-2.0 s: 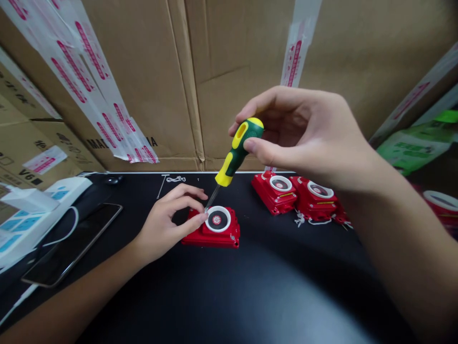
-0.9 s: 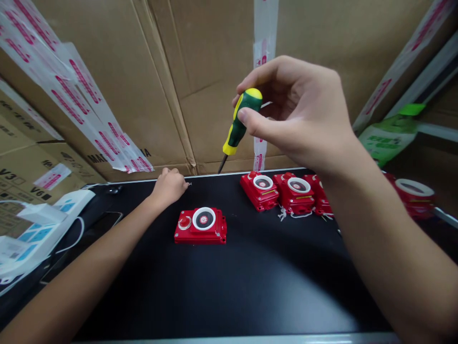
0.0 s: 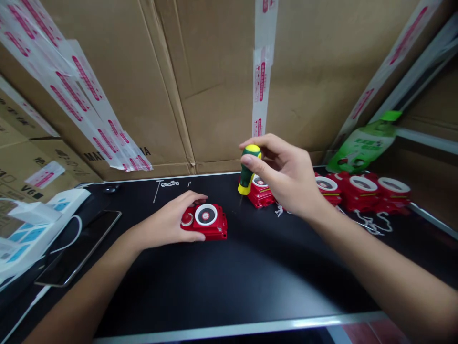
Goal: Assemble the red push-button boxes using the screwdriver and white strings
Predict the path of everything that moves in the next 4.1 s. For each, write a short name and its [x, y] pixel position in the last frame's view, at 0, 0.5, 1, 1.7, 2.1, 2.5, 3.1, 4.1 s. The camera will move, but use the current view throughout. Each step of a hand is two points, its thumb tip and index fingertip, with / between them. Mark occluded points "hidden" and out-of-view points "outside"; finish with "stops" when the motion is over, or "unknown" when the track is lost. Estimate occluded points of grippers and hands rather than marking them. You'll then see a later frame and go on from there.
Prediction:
green and yellow screwdriver: [247, 174] [248, 197] [242, 205] [240, 210] [241, 215] [237, 207] [240, 210] [242, 211]
red push-button box: [205, 221] [208, 222] [209, 225] [208, 225] [209, 224] [209, 225] [212, 231] [213, 231]
small silver screw: [220, 229] [220, 229] [220, 229] [223, 231] [224, 231] [223, 231] [227, 241] [231, 239]
left hand: [206, 235]/[210, 201] [212, 237]/[212, 210] [215, 239]/[215, 212] [215, 240]/[215, 214] [215, 240]/[214, 214] [215, 240]/[215, 214] [212, 248]/[221, 208] [217, 254]/[221, 216]
right hand: [239, 162]/[240, 151] [259, 188]/[253, 171] [248, 202]/[244, 182] [247, 214]/[238, 188] [248, 224]/[237, 197] [244, 211]/[241, 182] [235, 215]/[244, 193] [237, 217]/[233, 196]

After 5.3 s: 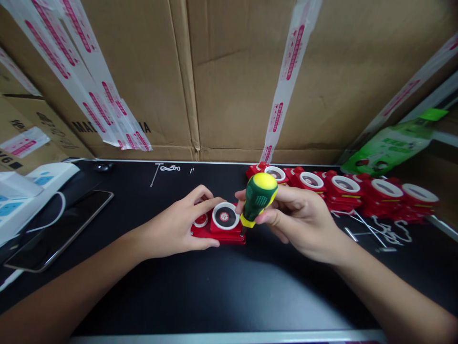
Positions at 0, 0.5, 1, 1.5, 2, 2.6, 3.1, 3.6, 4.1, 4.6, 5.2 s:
green and yellow screwdriver: [256, 201] [255, 187] [253, 188] [253, 187] [249, 184] [247, 188] [252, 187] [253, 188] [246, 189] [243, 192] [244, 182]
red push-button box: [220, 224] [218, 217] [217, 217] [216, 214] [216, 212] [215, 212] [215, 214] [216, 216] [215, 214] [214, 216] [214, 207]
left hand: [218, 242]/[229, 207] [215, 235]/[226, 201] [215, 235]/[226, 202] [215, 231]/[223, 199] [214, 231]/[222, 197] [213, 231]/[222, 199] [214, 232]/[223, 198] [214, 234]/[224, 201] [213, 233]/[222, 201] [212, 232]/[223, 204] [209, 218]/[214, 188]
right hand: [250, 216]/[240, 200] [236, 218]/[253, 194] [235, 221]/[258, 204] [243, 211]/[239, 204] [231, 211]/[244, 196] [236, 216]/[235, 189] [246, 214]/[232, 185] [233, 215]/[243, 193] [239, 219]/[244, 193] [229, 226]/[241, 199] [237, 208]/[248, 191]

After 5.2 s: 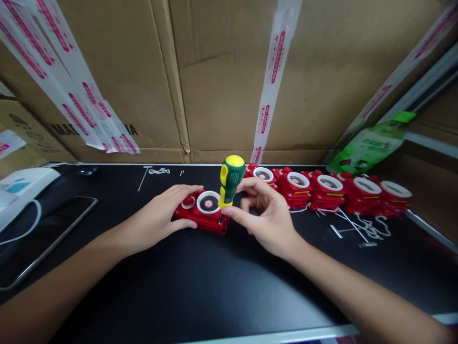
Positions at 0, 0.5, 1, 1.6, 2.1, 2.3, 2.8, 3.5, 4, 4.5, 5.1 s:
green and yellow screwdriver: [230, 184] [226, 192] [234, 182] [239, 183] [242, 189] [232, 188] [243, 187] [236, 181] [245, 184] [244, 187] [234, 183]
right hand: [222, 211]/[234, 194] [225, 216]/[226, 199] [222, 207]/[237, 199] [232, 205]/[226, 201] [220, 218]/[232, 189] [221, 220]/[228, 190] [225, 213]/[228, 184] [221, 212]/[226, 185] [222, 210]/[226, 191] [232, 213]/[221, 184] [232, 208]/[225, 192]

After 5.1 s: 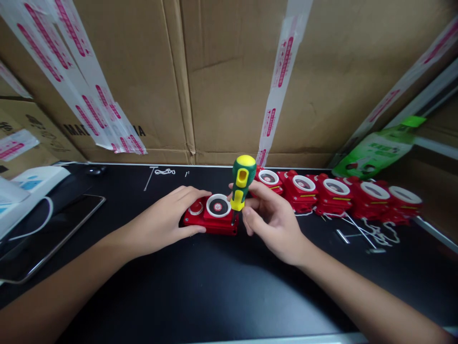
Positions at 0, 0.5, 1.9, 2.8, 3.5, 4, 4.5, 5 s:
green and yellow screwdriver: [242, 184] [253, 192] [244, 184] [287, 174] [268, 193] [312, 172] [303, 176] [269, 191]
red push-button box: [212, 215] [212, 215] [212, 216] [211, 218] [210, 219] [210, 219] [210, 219] [189, 236]
small silver screw: hidden hidden hidden [236, 219] [200, 215] [161, 165] [164, 170] [166, 175]
left hand: [205, 227]/[212, 197] [205, 227]/[212, 198] [206, 230]/[212, 199] [205, 235]/[211, 202] [202, 215]/[205, 215] [162, 164]/[159, 166] [173, 181]/[178, 181] [182, 194]/[190, 195]
right hand: [239, 209]/[233, 193] [236, 213]/[232, 196] [233, 217]/[235, 190] [263, 185]/[256, 177] [252, 192]/[246, 192] [300, 162]/[300, 164] [289, 167]/[282, 173] [255, 188]/[248, 211]

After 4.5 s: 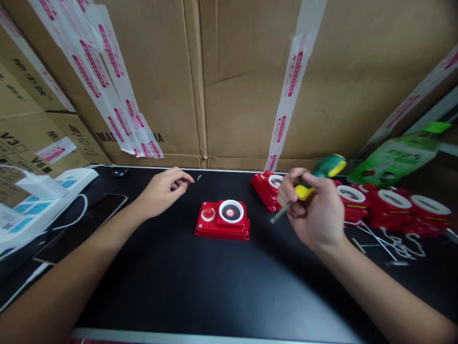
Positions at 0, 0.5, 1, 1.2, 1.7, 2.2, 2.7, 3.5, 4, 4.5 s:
green and yellow screwdriver: [313, 182] [280, 195] [264, 209] [280, 193] [277, 206] [273, 210] [274, 205] [265, 192] [267, 186] [268, 191]
red push-button box: [223, 220] [204, 235] [220, 234] [222, 234] [222, 234] [222, 235] [222, 236] [224, 231] [228, 231] [231, 234]
small silver screw: [181, 174] [184, 178] [186, 183] stops
left hand: [188, 183]/[193, 184] [197, 196]/[203, 198] [200, 238]/[216, 192] [209, 251]/[226, 199] [210, 249]/[226, 204] [209, 251]/[226, 201] [211, 252]/[226, 204] [214, 244]/[226, 204] [220, 247]/[227, 208] [219, 252]/[229, 213]
right hand: [299, 173]/[293, 179] [266, 192]/[259, 214] [252, 207]/[239, 213] [263, 190]/[258, 202] [258, 207]/[259, 217] [247, 225]/[247, 221] [250, 215]/[251, 214] [247, 216]/[250, 201] [247, 209]/[251, 196] [254, 215]/[253, 207]

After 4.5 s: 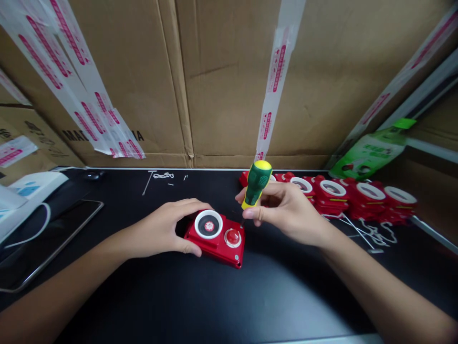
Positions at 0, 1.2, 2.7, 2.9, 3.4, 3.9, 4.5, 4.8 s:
green and yellow screwdriver: [254, 189] [252, 177] [254, 179] [255, 178] [249, 175] [252, 178] stops
red push-button box: [217, 237] [215, 227] stops
left hand: [205, 257]/[215, 214] [207, 248]/[210, 210] [205, 246]/[211, 211] [205, 246]/[212, 210] [205, 245]/[213, 209] [204, 242]/[207, 205] [206, 244]/[209, 214] [206, 242]/[213, 217]
right hand: [240, 216]/[239, 207] [241, 194]/[235, 181] [234, 199]/[239, 184] [235, 197]/[245, 186] [236, 197]/[247, 182] [234, 196]/[246, 188] [238, 200]/[244, 187] [236, 200]/[240, 188]

